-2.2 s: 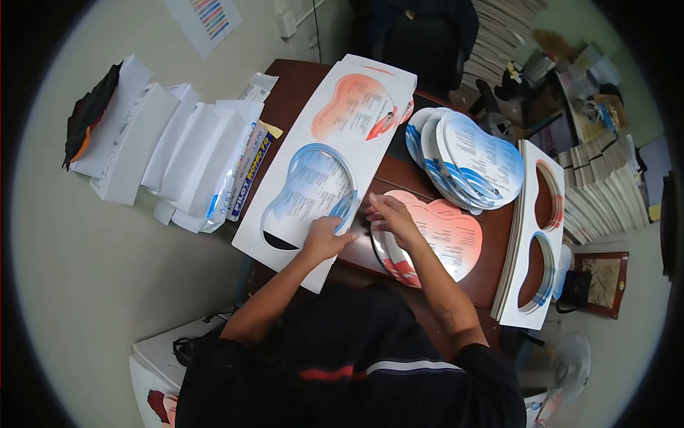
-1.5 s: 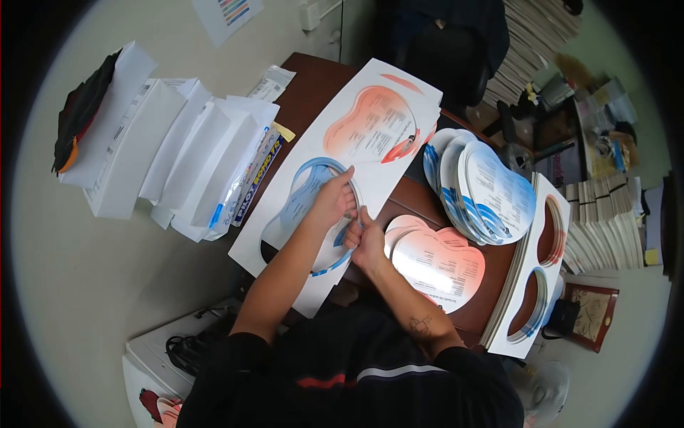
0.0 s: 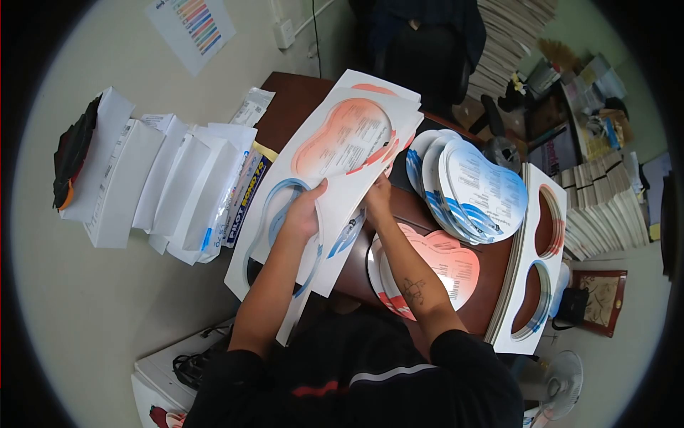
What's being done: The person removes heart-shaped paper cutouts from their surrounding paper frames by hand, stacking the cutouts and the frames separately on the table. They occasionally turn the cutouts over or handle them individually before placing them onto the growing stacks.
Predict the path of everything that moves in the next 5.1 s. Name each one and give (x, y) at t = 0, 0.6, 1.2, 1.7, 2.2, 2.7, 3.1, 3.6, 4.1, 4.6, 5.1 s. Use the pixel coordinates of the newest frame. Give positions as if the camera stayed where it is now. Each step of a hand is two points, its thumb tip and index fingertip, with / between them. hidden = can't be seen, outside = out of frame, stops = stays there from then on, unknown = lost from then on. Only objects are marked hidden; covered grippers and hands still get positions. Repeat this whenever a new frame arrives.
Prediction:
bunch of white paper frames with heart-shaped holes: (315, 193) (314, 188) (306, 181) (292, 172) (294, 175) (289, 172) (301, 173) (321, 185) (362, 271) stops
bunch of red heart-shaped cutouts: (344, 139) (340, 136) (336, 126) (364, 160) (361, 167) (370, 173) (426, 208) (465, 219) (452, 214) (433, 219) (361, 302)
left hand: (325, 181)/(336, 181) (316, 179)/(330, 177) (301, 172)/(318, 170) (282, 161)/(301, 158) (284, 165)/(303, 163) (279, 164)/(298, 160) (297, 164)/(316, 163) (329, 175)/(336, 177) (391, 218)/(395, 197) (405, 253)/(411, 229) (336, 300)/(311, 248)
right hand: (357, 174)/(361, 164) (357, 174)/(356, 164) (355, 174)/(352, 167) (383, 184)/(384, 182) (378, 185)/(381, 183) (396, 186)/(400, 178) (456, 243)/(458, 227) (487, 265)/(487, 250) (485, 262)/(485, 241) (478, 246)/(465, 228) (419, 363)/(426, 354)

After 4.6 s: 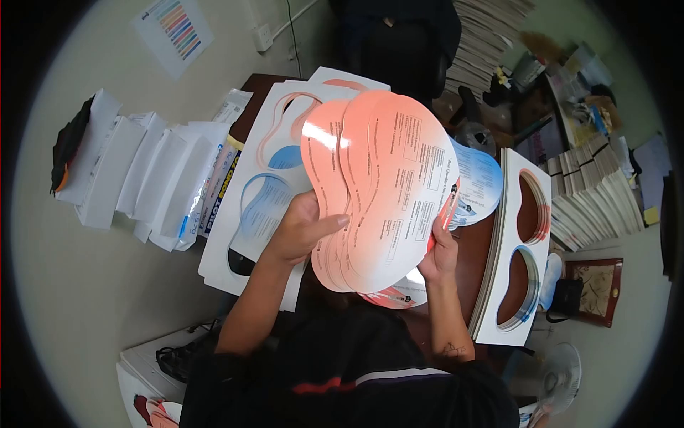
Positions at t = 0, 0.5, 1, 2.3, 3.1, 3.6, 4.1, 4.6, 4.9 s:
bunch of red heart-shaped cutouts: (382, 190) (273, 280) (283, 328) (448, 265) (417, 331) (397, 336) (394, 344) (430, 385) (420, 352)
left hand: (345, 220)/(353, 197) (275, 263)/(253, 214) (255, 294)/(276, 252) (390, 322)/(386, 280) (359, 368)/(353, 328) (355, 379)/(356, 346) (340, 396)/(347, 350) (343, 372)/(338, 329) (353, 350)/(349, 324)
right hand: (439, 220)/(424, 204) (351, 329)/(352, 315) (329, 368)/(318, 372) (472, 288)/(458, 258) (481, 281)/(460, 269) (459, 282)/(439, 274) (449, 288)/(429, 279) (537, 331)/(503, 297) (476, 299)/(468, 279)

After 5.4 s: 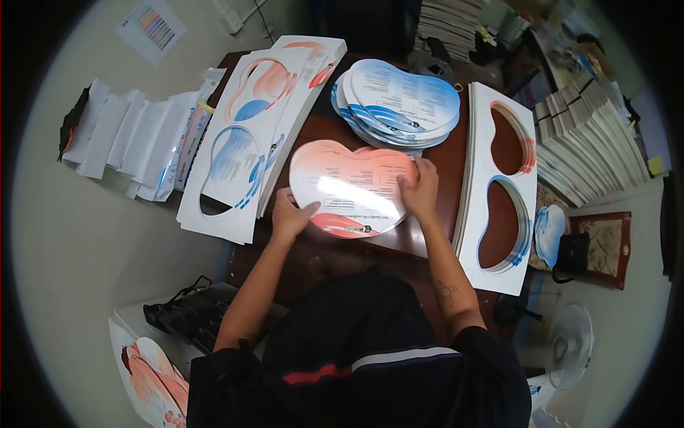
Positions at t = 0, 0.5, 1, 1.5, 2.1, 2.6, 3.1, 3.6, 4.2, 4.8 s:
bunch of white paper frames with heart-shaped holes: (244, 124) (240, 123) (230, 121) (244, 126) (295, 108) (492, 49) (500, 177) (507, 179) stops
left hand: (317, 205)/(299, 192) (256, 219)/(241, 198) (230, 198)/(225, 186) (207, 186)/(209, 196) (230, 173)/(235, 158) (526, 102)/(515, 78) (484, 210)/(475, 191) (507, 237)/(507, 199) (480, 282)/(487, 275) (528, 288)/(531, 258)
right hand: (402, 179)/(414, 160) (395, 186)/(403, 166) (255, 186)/(268, 179) (250, 146)/(248, 142) (300, 133)/(294, 123) (648, 216)/(645, 187) (532, 242)/(537, 232) (529, 253)/(542, 237) (521, 294)/(540, 263) (523, 296)/(536, 273)

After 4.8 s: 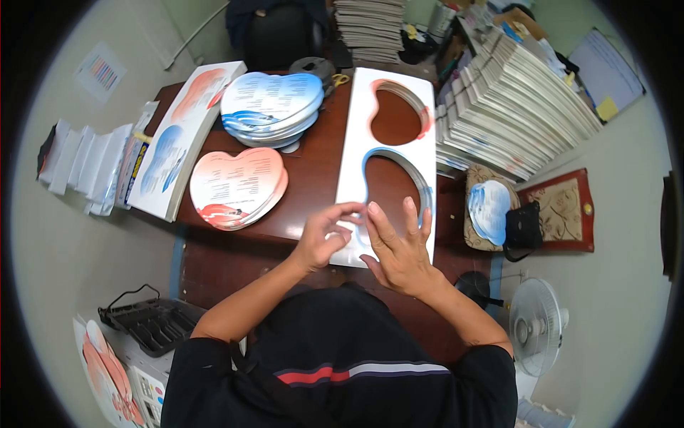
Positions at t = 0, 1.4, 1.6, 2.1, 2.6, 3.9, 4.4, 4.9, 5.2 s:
single red heart-shaped cutout: (200, 93) (187, 94) (190, 94) (157, 92) (140, 100) (185, 133) (226, 183) (194, 173) (194, 173)
left hand: (358, 240)/(365, 207) (135, 200)/(139, 196) (136, 190)/(139, 187) (135, 144)/(141, 143) (118, 138)/(122, 137) (126, 174)/(133, 167) (140, 215)/(142, 183) (135, 203)/(129, 178) (135, 206)/(129, 180)
right hand: (371, 255)/(368, 221) (204, 99)/(226, 87) (212, 93)/(230, 81) (170, 103)/(174, 99) (148, 119)/(152, 114) (187, 158)/(194, 155) (233, 213)/(239, 224) (146, 212)/(142, 184) (148, 209)/(142, 182)

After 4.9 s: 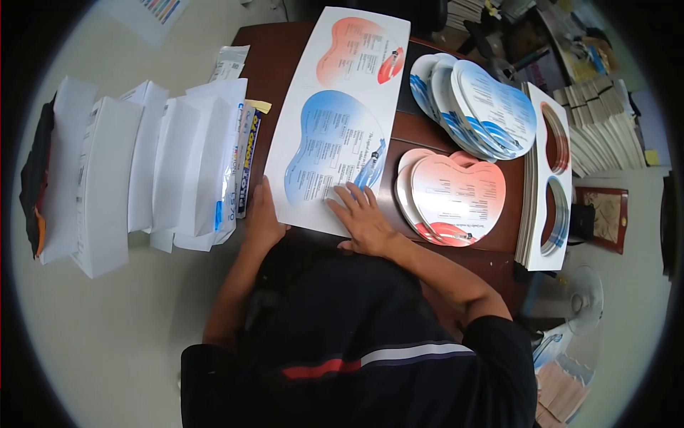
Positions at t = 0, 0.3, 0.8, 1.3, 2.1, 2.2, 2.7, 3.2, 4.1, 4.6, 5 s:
bunch of white die-cut sheets with red hearts: (344, 105) (344, 105) (344, 105) (334, 100) (335, 101) (336, 101) (338, 96) (337, 96) (347, 93) (350, 88) (344, 91)
left hand: (287, 220)/(263, 178) (286, 224)/(262, 181) (282, 238)/(244, 204) (287, 188)/(301, 174) (297, 207)/(296, 185) (295, 203)/(294, 187) (301, 207)/(303, 186) (287, 208)/(298, 226) (306, 163)/(311, 170) (300, 155)/(310, 152) (294, 165)/(305, 161)
right hand: (344, 241)/(333, 199) (341, 235)/(325, 193) (341, 240)/(316, 198) (344, 233)/(320, 198) (366, 171)/(355, 158) (367, 176)/(357, 161) (378, 162)/(362, 154) (386, 155)/(365, 153) (384, 159)/(364, 159) (388, 164)/(378, 164) (419, 129)/(400, 141)

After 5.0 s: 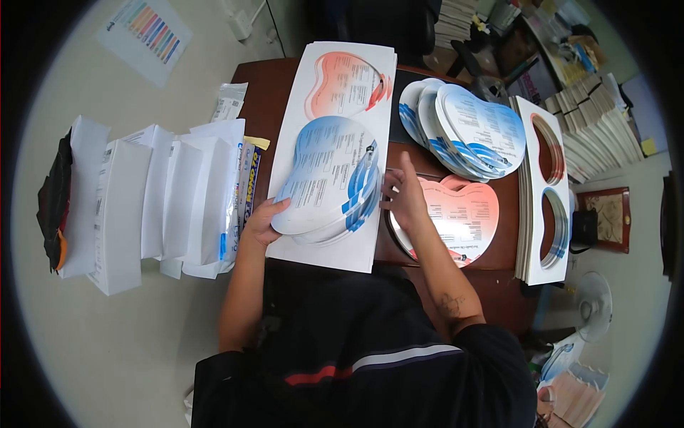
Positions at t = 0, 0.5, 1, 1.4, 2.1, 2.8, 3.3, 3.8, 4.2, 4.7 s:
bunch of blue heart-shaped cutouts: (329, 179) (332, 181) (351, 162) (365, 133) (433, 213) (464, 125) (490, 126) stops
left hand: (289, 199)/(300, 195) (299, 207)/(308, 199) (271, 184)/(303, 197) (257, 204)/(300, 184) (408, 208)/(401, 188) (459, 124)/(423, 97) (391, 199)/(365, 183) (384, 189)/(376, 184) (385, 187)/(379, 184) (350, 114)/(359, 117)
right hand: (403, 159)/(388, 171) (367, 170)/(366, 171) (384, 167)/(369, 164) (397, 188)/(404, 162) (504, 198)/(510, 179) (513, 138)/(529, 127) (521, 177)/(526, 165) (415, 180)/(419, 170) (371, 147)/(370, 150) (369, 139)/(366, 141)

